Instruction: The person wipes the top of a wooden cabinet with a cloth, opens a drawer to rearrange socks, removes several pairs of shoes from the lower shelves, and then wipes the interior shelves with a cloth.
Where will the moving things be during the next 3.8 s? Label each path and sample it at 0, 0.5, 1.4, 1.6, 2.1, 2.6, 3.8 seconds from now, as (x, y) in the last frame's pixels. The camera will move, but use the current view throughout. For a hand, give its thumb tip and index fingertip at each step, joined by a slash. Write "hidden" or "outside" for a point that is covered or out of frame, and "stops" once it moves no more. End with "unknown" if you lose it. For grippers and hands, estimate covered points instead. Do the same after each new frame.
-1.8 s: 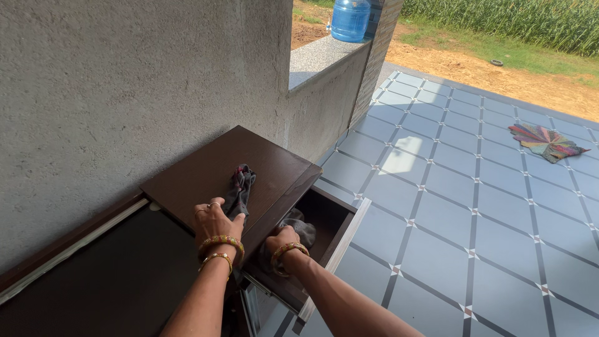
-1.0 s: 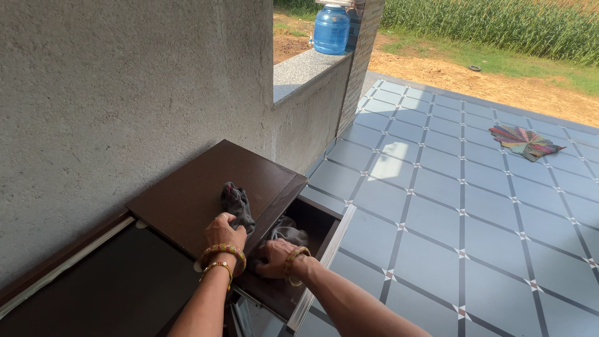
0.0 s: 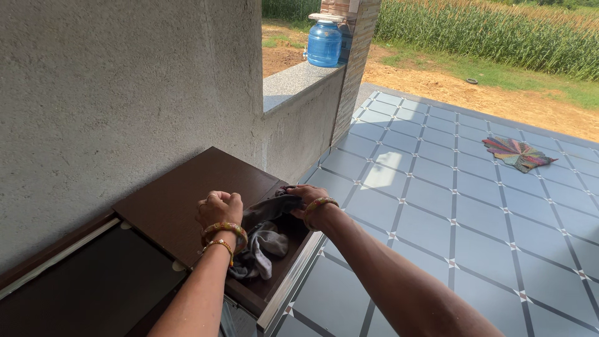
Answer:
dark sock with maroon stripe: (270, 207) (280, 188) (269, 204) (277, 200) (275, 196) (304, 196) (318, 188)
left hand: (233, 196)/(230, 200) (277, 184)/(276, 185) (249, 202)/(242, 208) (267, 191)/(271, 190) (252, 197)/(247, 203) (294, 197)/(287, 202) (286, 177)/(287, 185)
right hand: (291, 189)/(292, 189) (289, 183)/(285, 176) (271, 194)/(265, 193) (294, 197)/(292, 189) (278, 179)/(267, 172) (311, 178)/(304, 175) (361, 165)/(359, 172)

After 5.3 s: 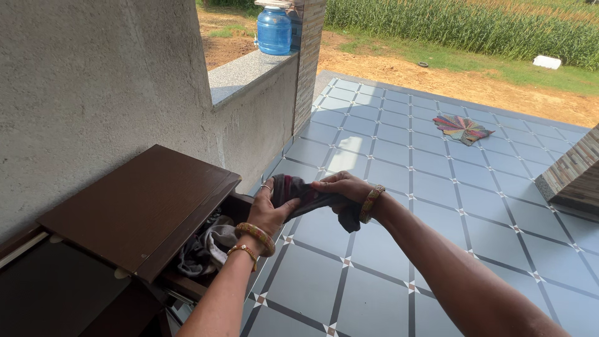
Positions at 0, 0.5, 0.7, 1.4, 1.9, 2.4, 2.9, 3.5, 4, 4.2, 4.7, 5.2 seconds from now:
dark sock with maroon stripe: (309, 198) (335, 215) (288, 203) (209, 256) (213, 262) (205, 254) (219, 262) hidden hidden hidden hidden hidden
wooden drawer with metal handle: (221, 251) (221, 251) (221, 251) (226, 252) (234, 250) (234, 250) (234, 250) (229, 240) (211, 234) (212, 233) (214, 228) (211, 242)
left hand: (298, 197)/(271, 176) (252, 215)/(250, 203) (250, 210)/(243, 210) (195, 260)/(184, 258) (219, 278)/(190, 255) (210, 265)/(185, 251) (209, 248)/(200, 254) (221, 271)/(220, 238) (188, 250)/(176, 223) (183, 246)/(180, 224) (193, 247)/(182, 225) (193, 241)/(181, 216)
right hand: (312, 182)/(319, 197) (326, 193)/(328, 192) (297, 201)/(291, 195) (236, 221)/(240, 214) (235, 271)/(210, 258) (230, 296)/(212, 264) (258, 275)/(230, 257) (230, 261)/(234, 232) (203, 238)/(218, 220) (211, 232)/(219, 226) (200, 235)/(221, 226) (196, 248)/(193, 229)

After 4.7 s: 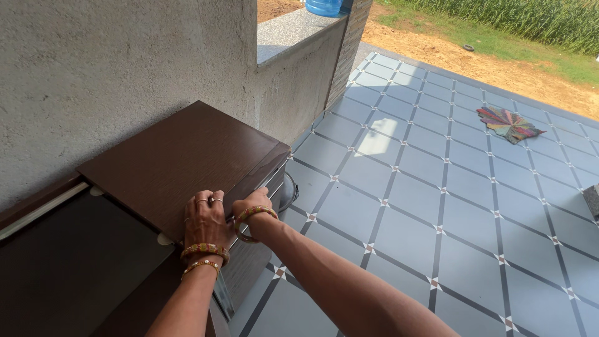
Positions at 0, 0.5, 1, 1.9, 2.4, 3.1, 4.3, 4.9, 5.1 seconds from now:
wooden drawer with metal handle: (255, 202) (254, 218) (252, 231) stops
left hand: (231, 220)/(220, 194) (230, 213)/(221, 184) (235, 215)/(231, 183) (296, 281)/(299, 245) (318, 322)/(319, 288) outside/(316, 327) outside (361, 279)/(366, 275) (369, 217)/(379, 212)
right hand: (237, 208)/(259, 200) (234, 222)/(231, 200) (235, 220)/(231, 188) (318, 288)/(308, 268) (339, 330)/(329, 317) outside outside (404, 313)/(402, 312) (449, 290)/(451, 279)

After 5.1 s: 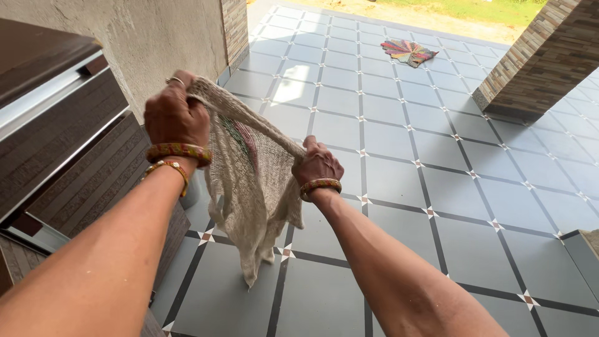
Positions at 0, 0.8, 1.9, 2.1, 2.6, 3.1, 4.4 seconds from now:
beige knitted cloth: (251, 178) (142, 38) outside outside outside outside (2, 69)
left hand: (183, 90)/(193, 83) outside/(54, 15) outside outside outside outside (91, 127)/(57, 96)
right hand: (304, 158)/(306, 149) (246, 26)/(229, 49) outside outside outside outside (94, 75)/(97, 51)

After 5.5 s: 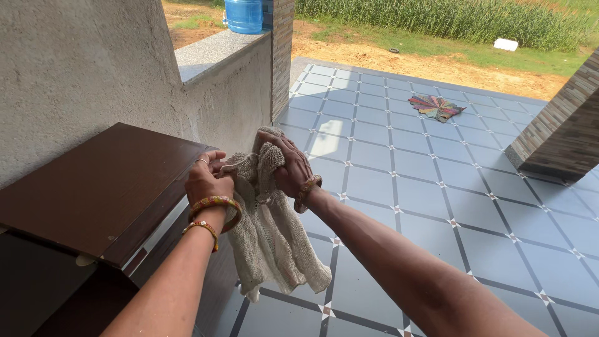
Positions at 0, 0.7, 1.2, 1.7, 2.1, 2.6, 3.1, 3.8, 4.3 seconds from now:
beige knitted cloth: (267, 215) (295, 280) (269, 328) outside outside outside outside outside outside
left hand: (231, 172)/(223, 156) (266, 199)/(249, 203) (236, 277)/(230, 262) (238, 313)/(230, 296) (235, 313)/(234, 301) (240, 319)/(228, 312) (247, 322)/(226, 310) outside/(215, 323) (240, 324)/(229, 314)
right hand: (278, 168)/(258, 133) (267, 226)/(259, 208) (244, 270)/(248, 255) (241, 297)/(242, 286) (245, 302)/(243, 287) (241, 307)/(241, 292) (245, 309)/(244, 298) (227, 316)/(222, 304) outside/(231, 309)

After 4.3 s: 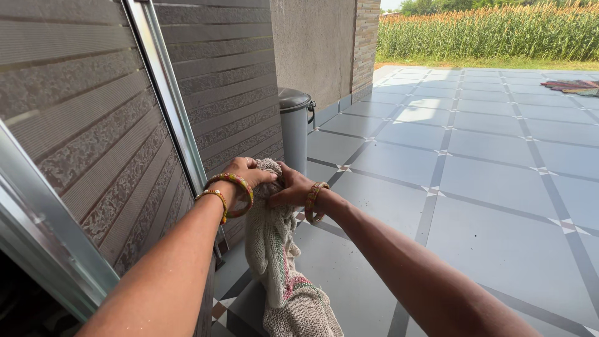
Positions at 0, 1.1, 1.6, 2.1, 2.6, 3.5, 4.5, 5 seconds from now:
beige knitted cloth: (276, 251) (306, 280) (308, 287) (278, 312) stops
striped cabinet door: (89, 150) (89, 150) (89, 150) (89, 150) (47, 118) outside outside outside
left hand: (271, 177)/(261, 173) (280, 238)/(280, 238) (280, 233)/(271, 202) (233, 203)/(210, 171) (215, 222)/(190, 205) (215, 218)/(198, 191) outside outside
right hand: (267, 203)/(265, 165) (310, 243)/(319, 232) (296, 235)/(292, 224) (223, 176)/(222, 179) (32, 81)/(93, 63) outside outside outside

